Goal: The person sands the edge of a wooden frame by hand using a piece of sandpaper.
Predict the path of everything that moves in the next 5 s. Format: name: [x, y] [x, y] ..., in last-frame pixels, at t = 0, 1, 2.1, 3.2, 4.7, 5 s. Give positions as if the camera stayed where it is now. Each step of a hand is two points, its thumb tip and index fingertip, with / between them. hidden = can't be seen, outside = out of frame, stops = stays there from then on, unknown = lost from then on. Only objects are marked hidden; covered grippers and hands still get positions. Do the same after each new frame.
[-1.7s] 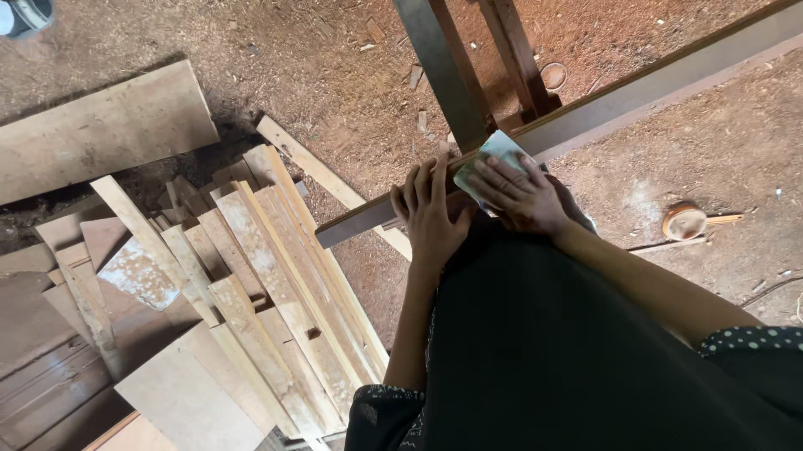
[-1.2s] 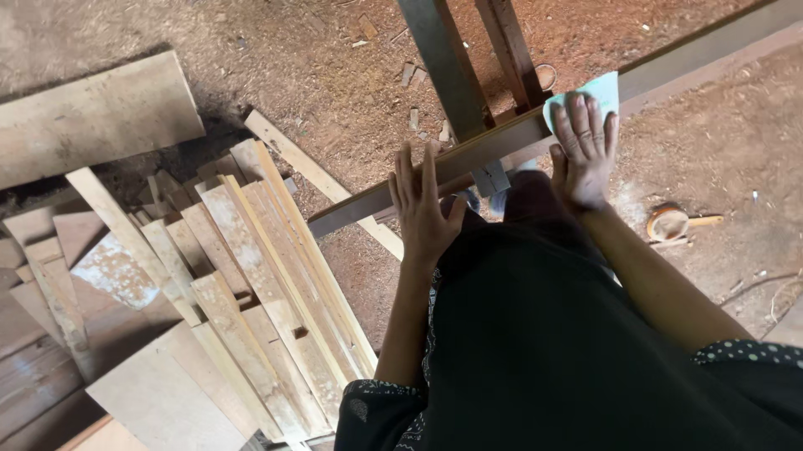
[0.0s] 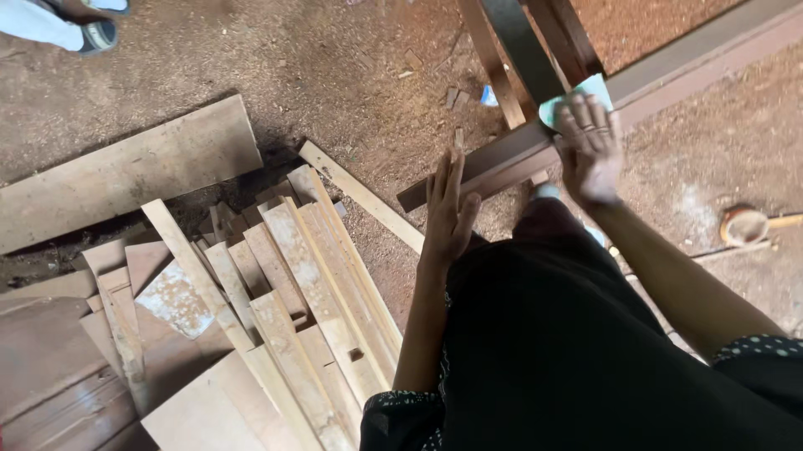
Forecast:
pale green sandpaper: [576, 105] [464, 174] [623, 54] [709, 36] [649, 45] [630, 51]
left hand: [473, 195]/[458, 155] [423, 204]/[433, 164] [508, 157]/[508, 143] [542, 145]/[522, 120] [538, 115]/[532, 112] [535, 113]/[532, 115]
right hand: [564, 133]/[567, 106] [457, 213]/[439, 191] [593, 59]/[600, 38] [640, 68]/[630, 70] [625, 67]/[615, 56] [617, 71]/[620, 72]

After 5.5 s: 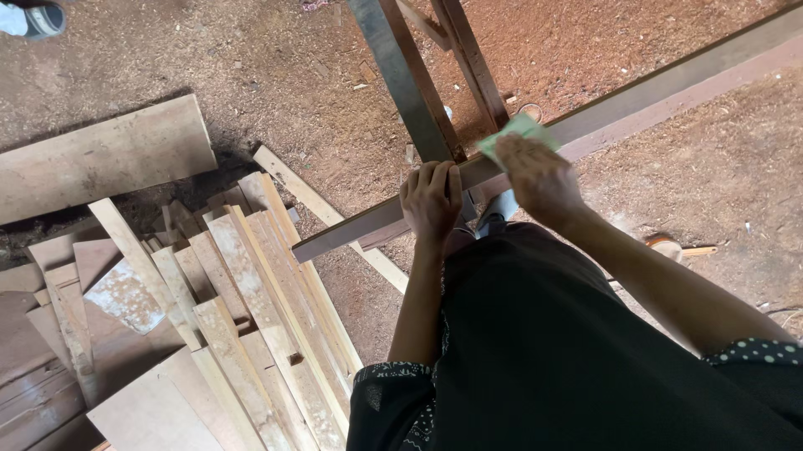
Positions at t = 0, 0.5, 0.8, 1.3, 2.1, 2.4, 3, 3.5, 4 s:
pale green sandpaper: [514, 138] [525, 132] [503, 146] [552, 116] [570, 116] [547, 117] [506, 160] [544, 121] [545, 138]
right hand: [510, 156]/[505, 142] [523, 142]/[516, 132] [508, 159]/[492, 151] [536, 131]/[525, 122] [551, 126]/[536, 119] [522, 152]/[516, 130] [510, 183]/[498, 163] [533, 160]/[518, 134] [532, 170]/[525, 147]

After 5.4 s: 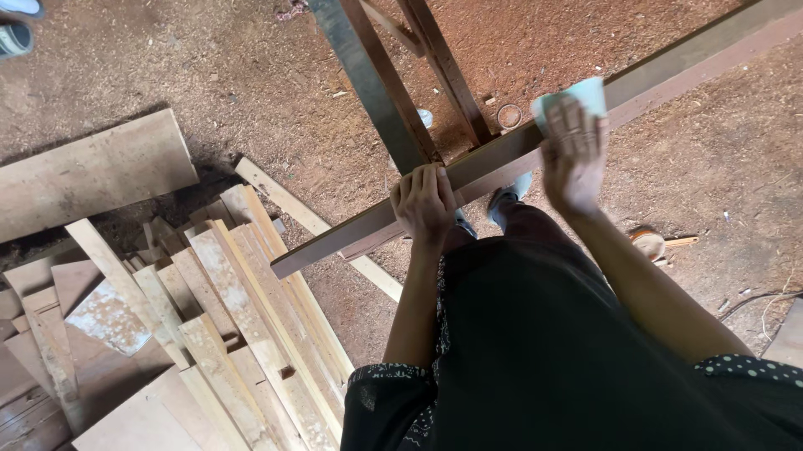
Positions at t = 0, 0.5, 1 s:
pale green sandpaper: [570, 106] [498, 141] [568, 84]
right hand: [543, 139]/[546, 107] [503, 173]/[493, 146] [547, 105]/[545, 91]

